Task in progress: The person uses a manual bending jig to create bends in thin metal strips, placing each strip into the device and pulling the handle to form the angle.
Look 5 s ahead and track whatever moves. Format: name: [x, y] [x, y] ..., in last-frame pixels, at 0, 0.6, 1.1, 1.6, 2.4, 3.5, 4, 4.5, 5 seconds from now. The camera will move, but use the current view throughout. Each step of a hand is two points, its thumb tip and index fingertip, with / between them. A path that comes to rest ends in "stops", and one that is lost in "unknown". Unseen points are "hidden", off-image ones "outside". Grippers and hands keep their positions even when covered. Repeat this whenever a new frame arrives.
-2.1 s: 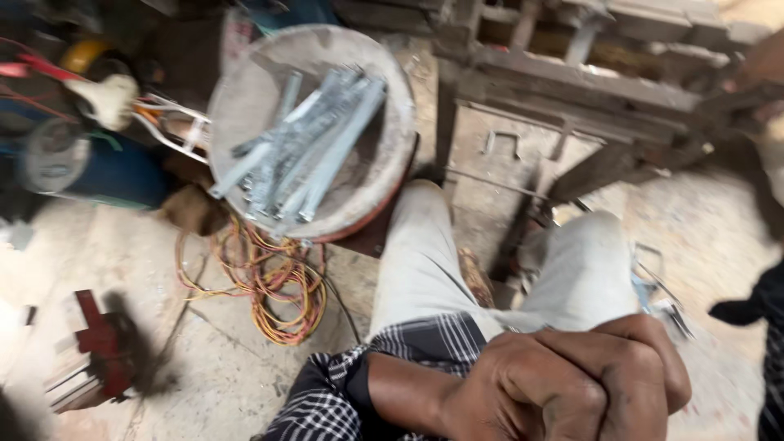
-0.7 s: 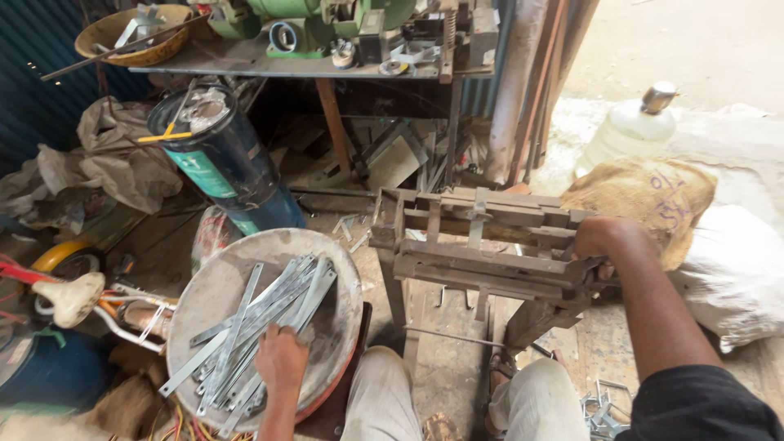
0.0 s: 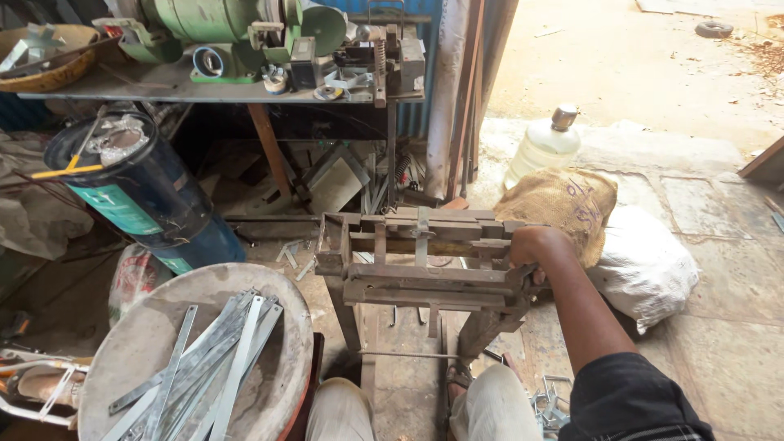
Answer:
thin galvanized metal strip: [202, 375] [195, 346] [388, 343] [394, 302] [386, 360] [391, 308] stops
bending jig handle: [527, 269] [531, 277] [531, 272] [529, 274] [526, 270] [528, 269] [526, 267] [530, 271] [522, 304]
left hand: [195, 362]/[185, 367] [264, 385]/[271, 377] [383, 377]/[394, 378] [394, 310]/[403, 317] [390, 384]/[398, 381] [397, 301]/[407, 312] [396, 300]/[407, 308] [397, 299]/[407, 307] [381, 313]/[390, 319]
right hand: [517, 264]/[525, 270] [519, 268]/[529, 272] [518, 265]/[528, 269] [519, 266]/[529, 273] [516, 265]/[526, 270] [519, 263]/[526, 266] [518, 263]/[526, 267] [521, 267]/[527, 271] [519, 318]/[528, 312]

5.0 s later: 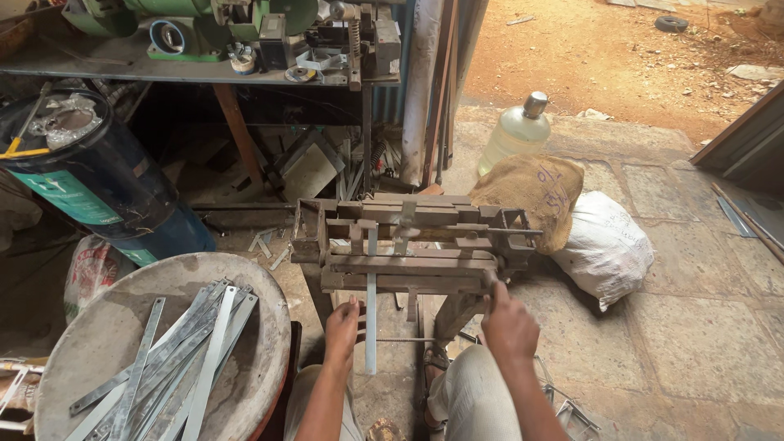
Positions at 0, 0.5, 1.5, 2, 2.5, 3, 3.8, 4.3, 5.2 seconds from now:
thin galvanized metal strip: [371, 304] [371, 304] [378, 326] [366, 315] [371, 269] [370, 268] [370, 279] [366, 262] [374, 338]
bending jig handle: [492, 284] [504, 268] [497, 254] [499, 255] [501, 253] [500, 253] [499, 284] [504, 272] [494, 249]
left hand: [354, 298]/[363, 304] [349, 297]/[350, 275] [367, 355]/[372, 358] [367, 329]/[370, 330] [370, 286]/[379, 292] [369, 289]/[378, 292] [356, 290]/[367, 295] [354, 295]/[353, 276] [375, 386]/[380, 379]
right hand: [490, 298]/[499, 292] [488, 275]/[500, 264] [489, 249]/[500, 251] [489, 249]/[500, 254] [490, 249]/[499, 252] [491, 249]/[500, 251] [490, 293]/[498, 288] [492, 283]/[500, 267] [486, 248]/[494, 249]

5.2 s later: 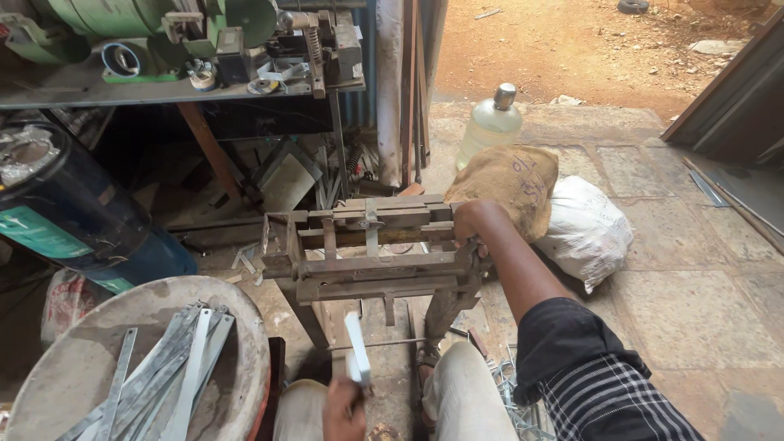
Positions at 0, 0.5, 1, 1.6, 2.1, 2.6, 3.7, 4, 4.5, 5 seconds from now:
thin galvanized metal strip: [191, 377] [191, 377] [191, 377] [181, 411] [256, 379] [338, 366] [344, 305] [346, 305] [346, 304] [351, 316]
bending jig handle: [469, 246] [471, 250] [471, 249] [476, 245] [477, 247] [473, 247] [472, 245] [472, 246] [473, 248] [470, 284]
left hand: [363, 395]/[367, 388] [511, 376]/[518, 382] [368, 389]/[375, 381] [191, 430]/[172, 421] [261, 405]/[278, 409] [349, 393]/[347, 400] [349, 302]/[358, 307] [350, 302]/[359, 307] [350, 302]/[359, 309] [329, 302]/[330, 299]
right hand: [461, 246]/[469, 246] [460, 248]/[471, 247] [461, 248]/[473, 249] [466, 244]/[473, 245] [468, 245]/[476, 245] [465, 245]/[471, 247] [464, 246]/[470, 245] [463, 246]/[470, 243] [465, 246]/[476, 247] [465, 303]/[477, 289]

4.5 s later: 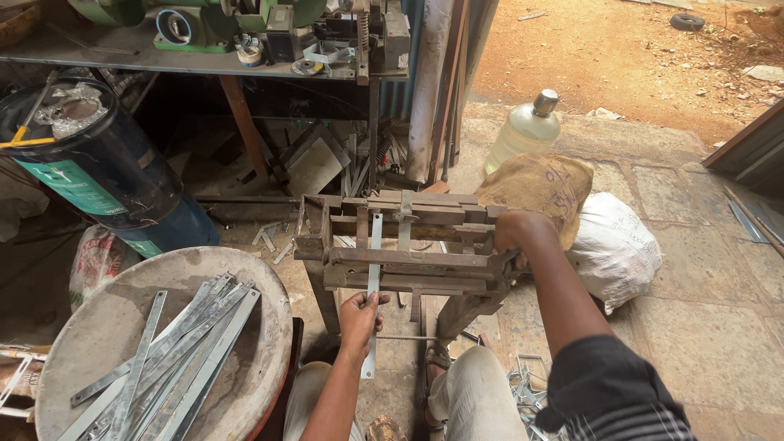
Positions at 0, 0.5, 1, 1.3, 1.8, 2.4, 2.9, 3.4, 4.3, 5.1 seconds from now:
thin galvanized metal strip: [372, 295] [376, 308] [376, 275] [371, 284] [377, 335] [376, 299] [373, 276] [373, 270] stops
bending jig handle: [507, 254] [500, 290] [508, 257] [509, 255] [508, 256] [507, 257] [506, 252] [504, 251] [508, 252] [507, 282]
left hand: [376, 294]/[384, 301] [356, 291]/[356, 288] [382, 295]/[377, 267] [378, 293]/[369, 284] [376, 350]/[384, 342] [379, 309]/[389, 316] [374, 291]/[384, 298] [375, 282]/[383, 293] [375, 279]/[382, 289] [352, 288]/[349, 279]
right hand: [500, 251]/[510, 254] [494, 308]/[508, 296] [498, 258]/[506, 255] [499, 251]/[508, 256] [500, 250]/[509, 253] [501, 252]/[509, 253] [499, 250]/[504, 251] [500, 248]/[500, 250] [500, 250]/[506, 255] [495, 292]/[505, 285]

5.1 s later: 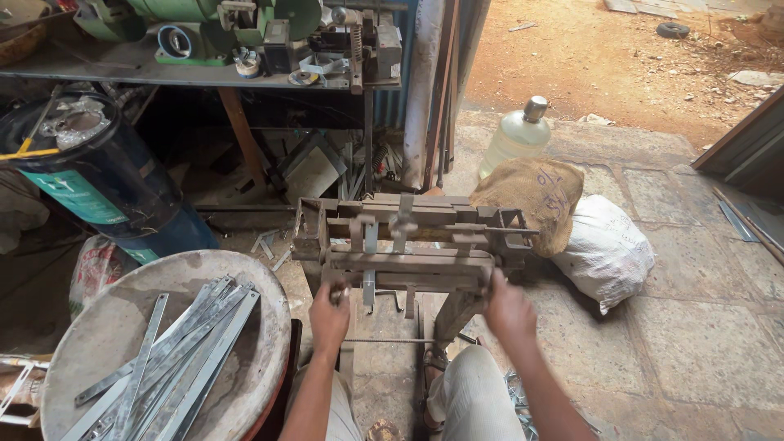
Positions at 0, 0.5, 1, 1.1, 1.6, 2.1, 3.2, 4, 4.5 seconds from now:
thin galvanized metal strip: [369, 269] [360, 262] [383, 357] [412, 361] hidden hidden hidden hidden hidden
thin galvanized metal strip: [209, 365] [209, 365] [209, 365] [209, 365] [209, 365] [209, 365] [190, 385] [343, 353] [360, 340]
bending jig handle: [496, 281] [495, 250] [492, 251] [491, 251] [493, 251] stops
left hand: [345, 289]/[342, 281] [369, 293]/[369, 289] [367, 352]/[384, 356] [391, 352]/[409, 349] [583, 408]/[592, 400] [318, 367]/[333, 347] [208, 390]/[196, 380] [348, 351]/[360, 345] [362, 334]/[375, 341]
right hand: [485, 291]/[494, 284] [485, 247]/[497, 252] [486, 247]/[492, 248] [484, 247]/[492, 250] [482, 248]/[488, 252] [486, 249]/[493, 249] [490, 246]/[494, 247] stops

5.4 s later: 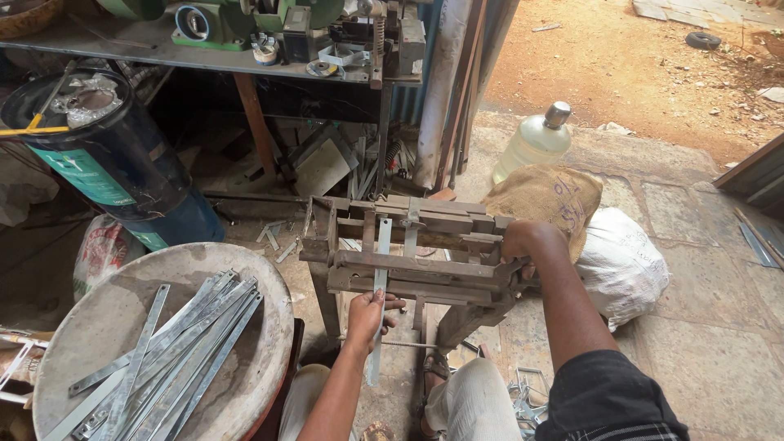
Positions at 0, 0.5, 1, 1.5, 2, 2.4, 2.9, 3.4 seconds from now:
thin galvanized metal strip: [379, 300] [378, 300] [378, 302] [376, 288] [367, 340] [378, 289] [380, 269] [382, 270]
bending jig handle: [514, 263] [514, 279] [509, 293] [514, 262] stops
left hand: [379, 291]/[393, 299] [375, 289]/[387, 298] [342, 299]/[344, 281] [388, 295]/[376, 289] [366, 357]/[372, 364] [375, 308]/[384, 318] [378, 292]/[388, 296] [379, 290]/[389, 295]
right hand: [510, 261]/[512, 262] [501, 283]/[514, 283] [496, 301]/[511, 283] [505, 258]/[515, 266] [506, 258]/[512, 265] [507, 258]/[514, 265] [509, 259]/[512, 264] [513, 262]/[516, 267]

